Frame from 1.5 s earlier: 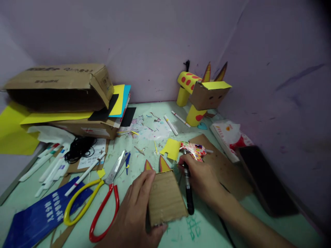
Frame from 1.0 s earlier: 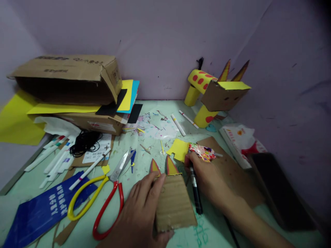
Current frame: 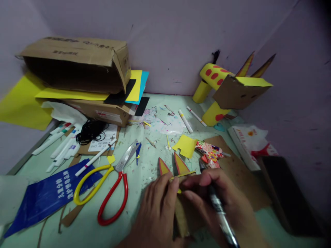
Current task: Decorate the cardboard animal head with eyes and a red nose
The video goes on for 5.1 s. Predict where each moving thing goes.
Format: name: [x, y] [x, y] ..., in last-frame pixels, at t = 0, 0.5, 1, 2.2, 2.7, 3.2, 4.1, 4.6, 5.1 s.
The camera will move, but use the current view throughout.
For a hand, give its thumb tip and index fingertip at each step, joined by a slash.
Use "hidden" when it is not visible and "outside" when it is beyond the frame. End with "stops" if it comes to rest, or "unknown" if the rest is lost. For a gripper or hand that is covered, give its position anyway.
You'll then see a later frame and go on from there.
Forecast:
black pen: [218, 207] [226, 211] [226, 210] [219, 215] [217, 215] [214, 219] [211, 216] hidden hidden
left hand: [187, 226]/[175, 179] [157, 209]/[174, 201] [167, 206]/[178, 193] [168, 207]/[178, 191] [169, 207]/[179, 193] [171, 211]/[177, 194] [174, 188]/[165, 171] [173, 186]/[164, 171] [173, 185]/[165, 172]
right hand: [189, 188]/[200, 188] [199, 192]/[211, 192] [200, 195]/[211, 194] [194, 201]/[205, 202] [194, 204]/[204, 203] [201, 202]/[198, 214] [195, 206]/[194, 214] unknown

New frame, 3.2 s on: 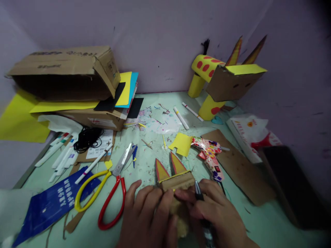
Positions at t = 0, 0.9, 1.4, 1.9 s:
left hand: [167, 213]/[171, 196] [168, 189]/[161, 172] [168, 187]/[160, 172] [167, 186]/[161, 173]

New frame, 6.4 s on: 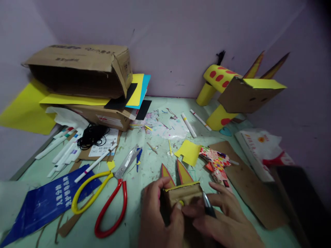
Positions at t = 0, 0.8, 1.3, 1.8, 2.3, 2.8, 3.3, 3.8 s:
cardboard animal head with pointed ears: [185, 210] [187, 216] [188, 210] [186, 217] [188, 217] stops
black pen: [212, 222] [207, 228] [191, 219] [130, 235] [130, 224] [135, 222] [133, 231] [134, 233]
left hand: [175, 199]/[168, 181] [172, 213]/[180, 203] [190, 244]/[207, 245] [155, 231]/[164, 208] [161, 219]/[168, 213] [163, 218]/[171, 212] [164, 224]/[171, 219] [166, 223]/[172, 216]
right hand: [190, 218]/[184, 224] [199, 209]/[189, 215] [204, 212]/[184, 201] [202, 214]/[189, 203] [203, 214]/[191, 204] stops

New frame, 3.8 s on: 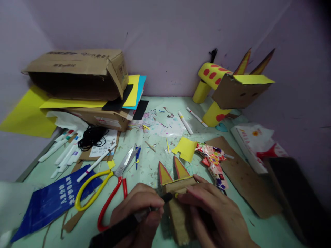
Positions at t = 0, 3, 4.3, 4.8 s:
black pen: [130, 220] [137, 230] hidden [139, 229]
left hand: [159, 212]/[165, 205] [162, 220]/[167, 216] unknown
right hand: [198, 206]/[184, 196] [200, 203]/[186, 170] stops

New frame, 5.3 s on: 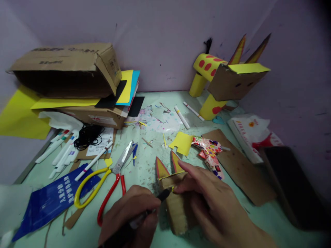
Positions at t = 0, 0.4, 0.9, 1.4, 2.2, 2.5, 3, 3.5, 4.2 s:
cardboard animal head with pointed ears: [179, 200] [179, 201] [179, 201] [180, 201] [178, 200] [179, 199] [177, 197] [182, 194] [182, 194]
black pen: [134, 222] [131, 223] hidden hidden [96, 226] [102, 220] [105, 219] [98, 219] [155, 226]
small yellow paper circle: [173, 189] [173, 189] [173, 189] [173, 189] [173, 189] [173, 189] [194, 194] [212, 199] [212, 199]
right hand: [196, 193]/[179, 164] [195, 194]/[179, 162] [195, 194]/[179, 163] [188, 192]/[181, 166] [190, 183]/[179, 180] [181, 189]/[175, 191] [187, 181]/[181, 185] [227, 207]/[219, 210] outside

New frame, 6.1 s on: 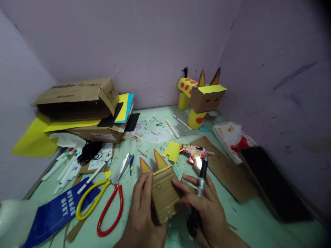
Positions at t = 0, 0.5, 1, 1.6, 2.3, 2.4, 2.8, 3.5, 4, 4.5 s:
cardboard animal head with pointed ears: [167, 194] [158, 185] [156, 181] [153, 179] [154, 180] [154, 179] [153, 179] [149, 175] stops
black pen: hidden hidden [255, 150] [233, 162] [214, 168] stops
left hand: [159, 202]/[150, 175] [155, 199]/[138, 166] [156, 195]/[142, 165] [156, 189]/[137, 164] [157, 190]/[137, 164] [156, 190]/[137, 164] [156, 188]/[137, 162] [154, 185]/[135, 160] stops

